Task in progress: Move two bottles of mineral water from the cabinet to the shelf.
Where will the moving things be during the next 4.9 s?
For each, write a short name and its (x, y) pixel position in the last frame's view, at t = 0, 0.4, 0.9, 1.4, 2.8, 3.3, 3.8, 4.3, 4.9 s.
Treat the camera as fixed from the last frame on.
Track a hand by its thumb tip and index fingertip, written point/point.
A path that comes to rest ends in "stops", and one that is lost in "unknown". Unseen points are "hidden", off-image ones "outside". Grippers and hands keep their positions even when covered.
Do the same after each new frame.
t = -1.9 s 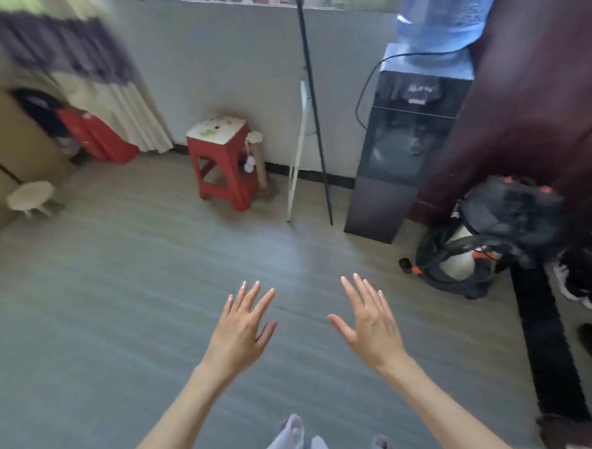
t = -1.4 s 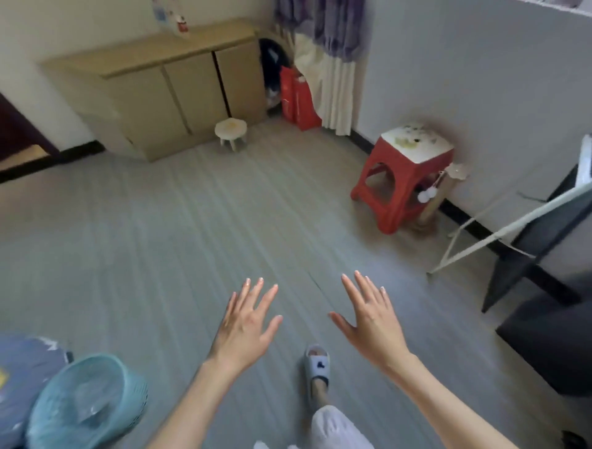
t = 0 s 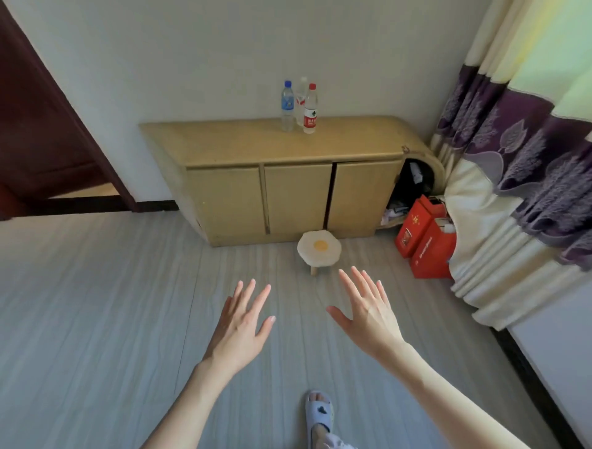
white-capped water bottle: (302, 103) (302, 103) (302, 103) (302, 103) (313, 116) (326, 173) (347, 267) outside hidden
red-capped water bottle: (311, 110) (311, 110) (311, 110) (311, 110) (328, 130) (331, 194) (313, 328) outside hidden
left hand: (275, 314)/(267, 281) (270, 209)/(264, 190) (247, 122)/(245, 120) (269, 90)/(267, 93) (313, 92)/(319, 88) (327, 149)/(335, 148) (353, 240)/(363, 242) outside unknown
right hand: (327, 305)/(342, 271) (310, 191)/(316, 177) (281, 128)/(291, 116) (299, 100)/(307, 93) (327, 101)/(335, 100) (332, 164)/(344, 168) (321, 298)/(329, 313) outside unknown

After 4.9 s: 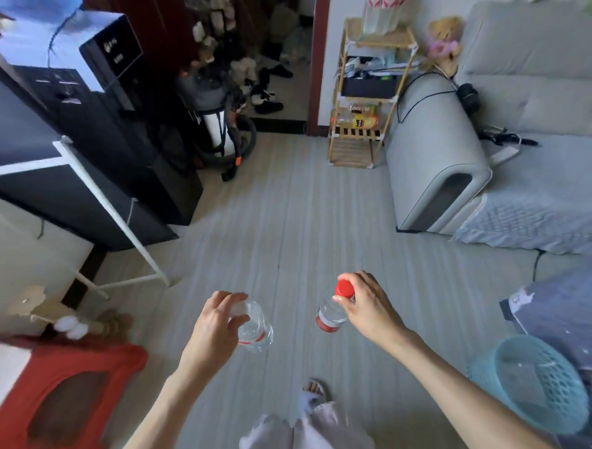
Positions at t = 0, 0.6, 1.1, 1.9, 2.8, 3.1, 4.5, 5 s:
white-capped water bottle: (253, 327) (310, 137) (343, 81) outside outside outside outside outside
red-capped water bottle: (334, 309) (355, 134) (385, 76) outside outside outside outside outside
left hand: (241, 315)/(245, 294) (310, 122)/(313, 113) (345, 65)/(348, 60) outside outside outside outside outside
right hand: (336, 295)/(341, 280) (363, 118)/(366, 113) (389, 57)/(391, 55) outside outside outside outside outside

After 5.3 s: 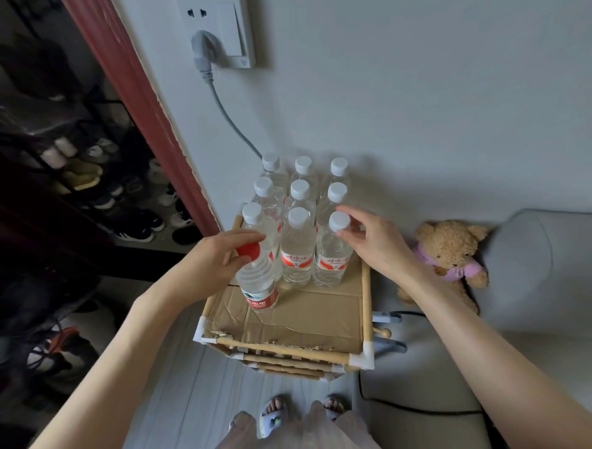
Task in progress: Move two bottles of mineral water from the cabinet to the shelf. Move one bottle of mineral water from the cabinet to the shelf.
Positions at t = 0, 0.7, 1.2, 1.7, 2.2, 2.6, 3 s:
left hand: (250, 256)/(267, 234) (266, 269)/(249, 216) (274, 300)/(251, 285) (269, 299)/(249, 288) (270, 305)/(245, 283) (249, 376)/(231, 337) outside
right hand: (336, 231)/(334, 206) (322, 276)/(339, 255) (320, 279)/(337, 272) (321, 278)/(336, 269) (311, 283)/(340, 267) (299, 344)/(311, 303) outside/(181, 443)

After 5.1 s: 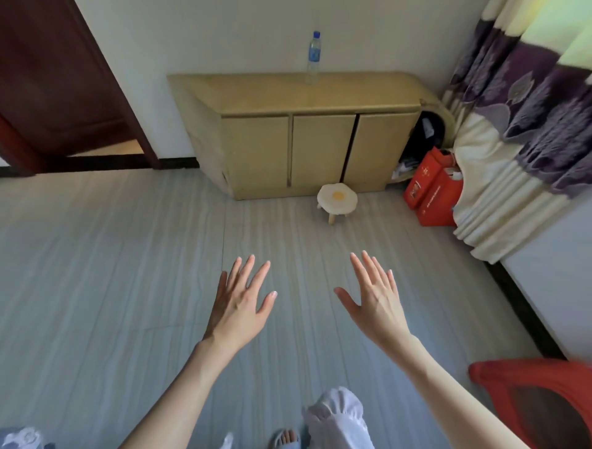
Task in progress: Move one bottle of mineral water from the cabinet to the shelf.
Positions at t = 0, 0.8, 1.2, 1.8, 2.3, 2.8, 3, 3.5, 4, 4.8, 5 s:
blue-capped water bottle: (314, 57) (314, 57) (314, 57) (314, 57) (315, 58) (334, 65) (345, 79) (359, 156) (354, 293) outside outside
left hand: (273, 292)/(265, 260) (280, 118)/(273, 116) (283, 65)/(278, 66) (291, 42)/(287, 44) (293, 37)/(290, 41) (311, 43)/(314, 49) (323, 51)/(328, 58) (359, 110)/(373, 117) (396, 225)/(412, 248) outside unknown
right hand: (337, 286)/(355, 253) (317, 112)/(324, 107) (312, 62)/(321, 63) (316, 34)/(320, 27) (315, 39)/(317, 37) (334, 42)/(341, 42) (346, 55)/(354, 55) (361, 127)/(368, 135) (371, 267)/(374, 283) outside unknown

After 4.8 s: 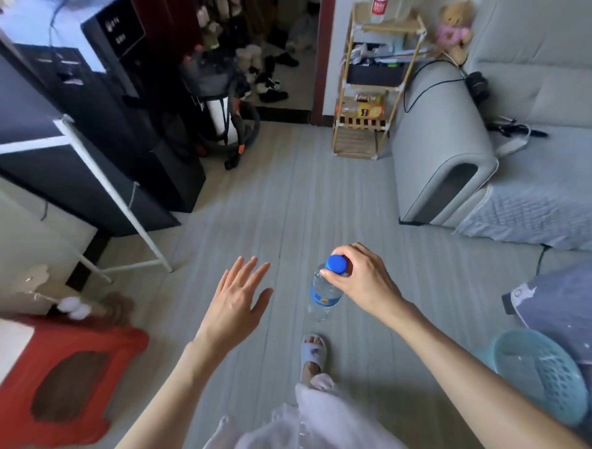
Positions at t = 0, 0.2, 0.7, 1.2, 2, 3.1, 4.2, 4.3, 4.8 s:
blue-capped water bottle: (327, 288) (342, 212) (362, 114) (398, 24) outside outside outside outside (397, 7)
left hand: (270, 289)/(266, 265) (296, 199)/(288, 184) (325, 93)/(322, 82) (366, 14)/(362, 17) (370, 13)/(370, 9) (378, 7)/(369, 18) (375, 10)/(369, 17) stops
right hand: (322, 272)/(333, 262) (338, 191)/(347, 183) (366, 84)/(370, 80) outside outside outside outside outside outside

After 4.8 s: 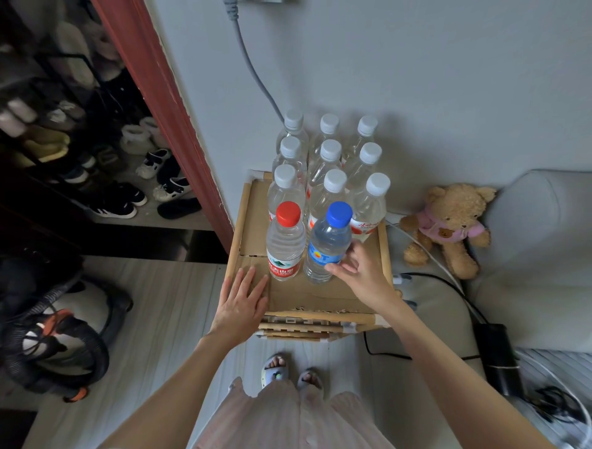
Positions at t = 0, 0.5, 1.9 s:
right hand: (326, 266)/(333, 242) (322, 267)/(327, 249) (312, 270)/(326, 244)

